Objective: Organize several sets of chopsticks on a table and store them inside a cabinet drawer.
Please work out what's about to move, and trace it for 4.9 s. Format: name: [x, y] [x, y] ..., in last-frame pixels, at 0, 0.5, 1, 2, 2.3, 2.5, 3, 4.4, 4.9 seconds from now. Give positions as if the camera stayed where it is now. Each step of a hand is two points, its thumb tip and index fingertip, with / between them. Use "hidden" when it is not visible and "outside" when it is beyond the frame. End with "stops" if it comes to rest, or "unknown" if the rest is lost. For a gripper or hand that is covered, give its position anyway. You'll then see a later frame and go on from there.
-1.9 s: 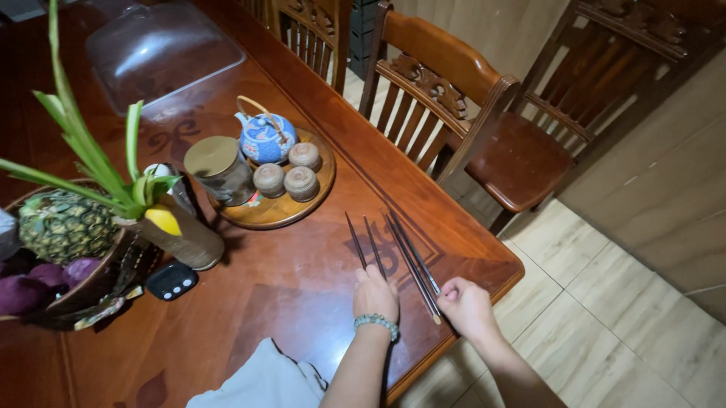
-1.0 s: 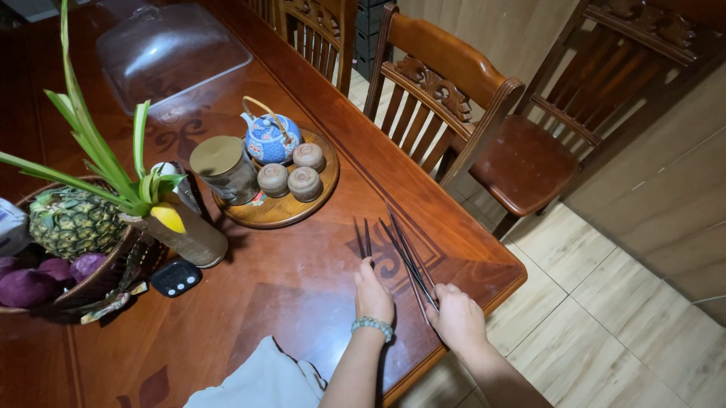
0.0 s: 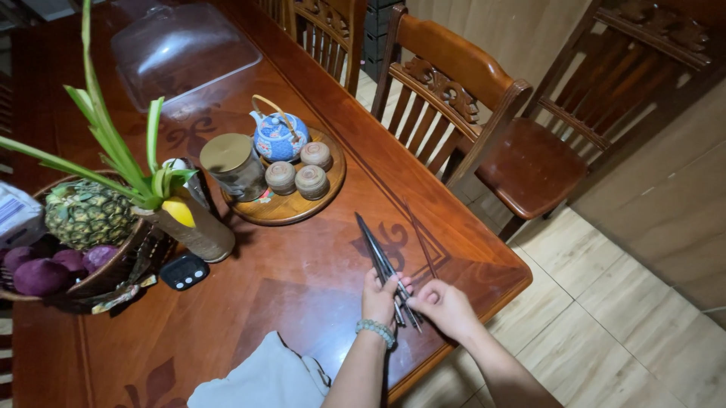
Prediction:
bunch of black and brown chopsticks: [387, 270] [384, 280] [396, 281] [592, 364] outside outside outside outside outside
left hand: [395, 276]/[387, 268] [390, 286]/[381, 276] [399, 289]/[391, 282] [562, 376]/[555, 352] outside outside outside outside outside
right hand: [412, 304]/[422, 303] [428, 297]/[431, 291] [415, 307]/[426, 301] [559, 388]/[552, 386] outside outside outside outside outside

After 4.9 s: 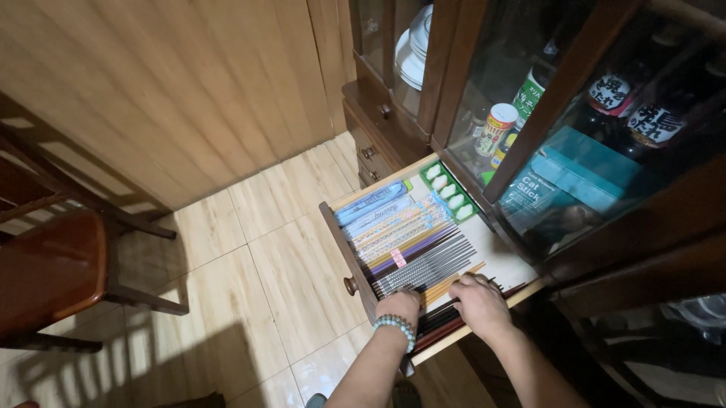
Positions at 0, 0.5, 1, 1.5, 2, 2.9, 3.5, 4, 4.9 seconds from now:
bunch of black and brown chopsticks: [447, 318] [439, 319] [438, 313] [433, 304] [424, 309] stops
left hand: [406, 309]/[408, 302] [406, 305]/[410, 295] [403, 302]/[405, 294] [388, 287]/[388, 266] [379, 287]/[376, 263] [384, 249]/[381, 224] [383, 260]/[381, 230] [381, 261]/[380, 233] [356, 274]/[351, 235]
right hand: [458, 307]/[454, 295] [448, 300]/[441, 279] [435, 295]/[433, 270] [417, 278]/[416, 249] [401, 275]/[398, 246] [396, 279]/[396, 248] [396, 247]/[399, 218] [393, 249]/[395, 218] [391, 275]/[396, 246]

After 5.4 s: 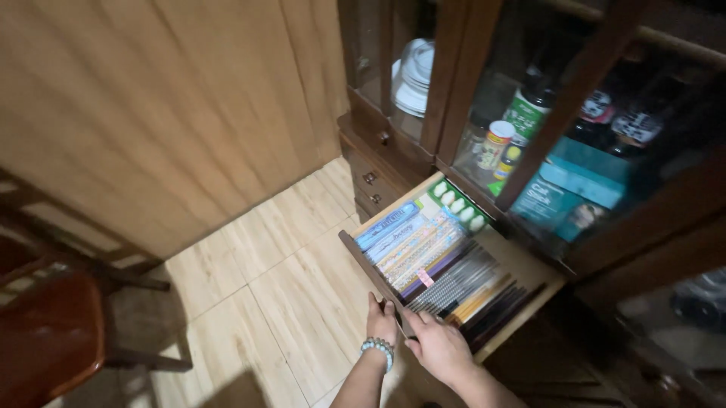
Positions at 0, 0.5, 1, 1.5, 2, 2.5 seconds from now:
wooden cabinet drawer: [447, 267] [445, 255] [449, 259] [450, 266] [476, 239] [489, 219]
left hand: [389, 301]/[368, 290] [393, 291]/[388, 280] [412, 288]/[407, 278] [411, 292]/[406, 281] [438, 263]/[430, 256] [489, 239]/[488, 223]
right hand: [409, 344]/[408, 309] [425, 337]/[415, 303] [445, 334]/[438, 304] [423, 348]/[422, 323] [457, 316]/[456, 289] [501, 276]/[494, 249]

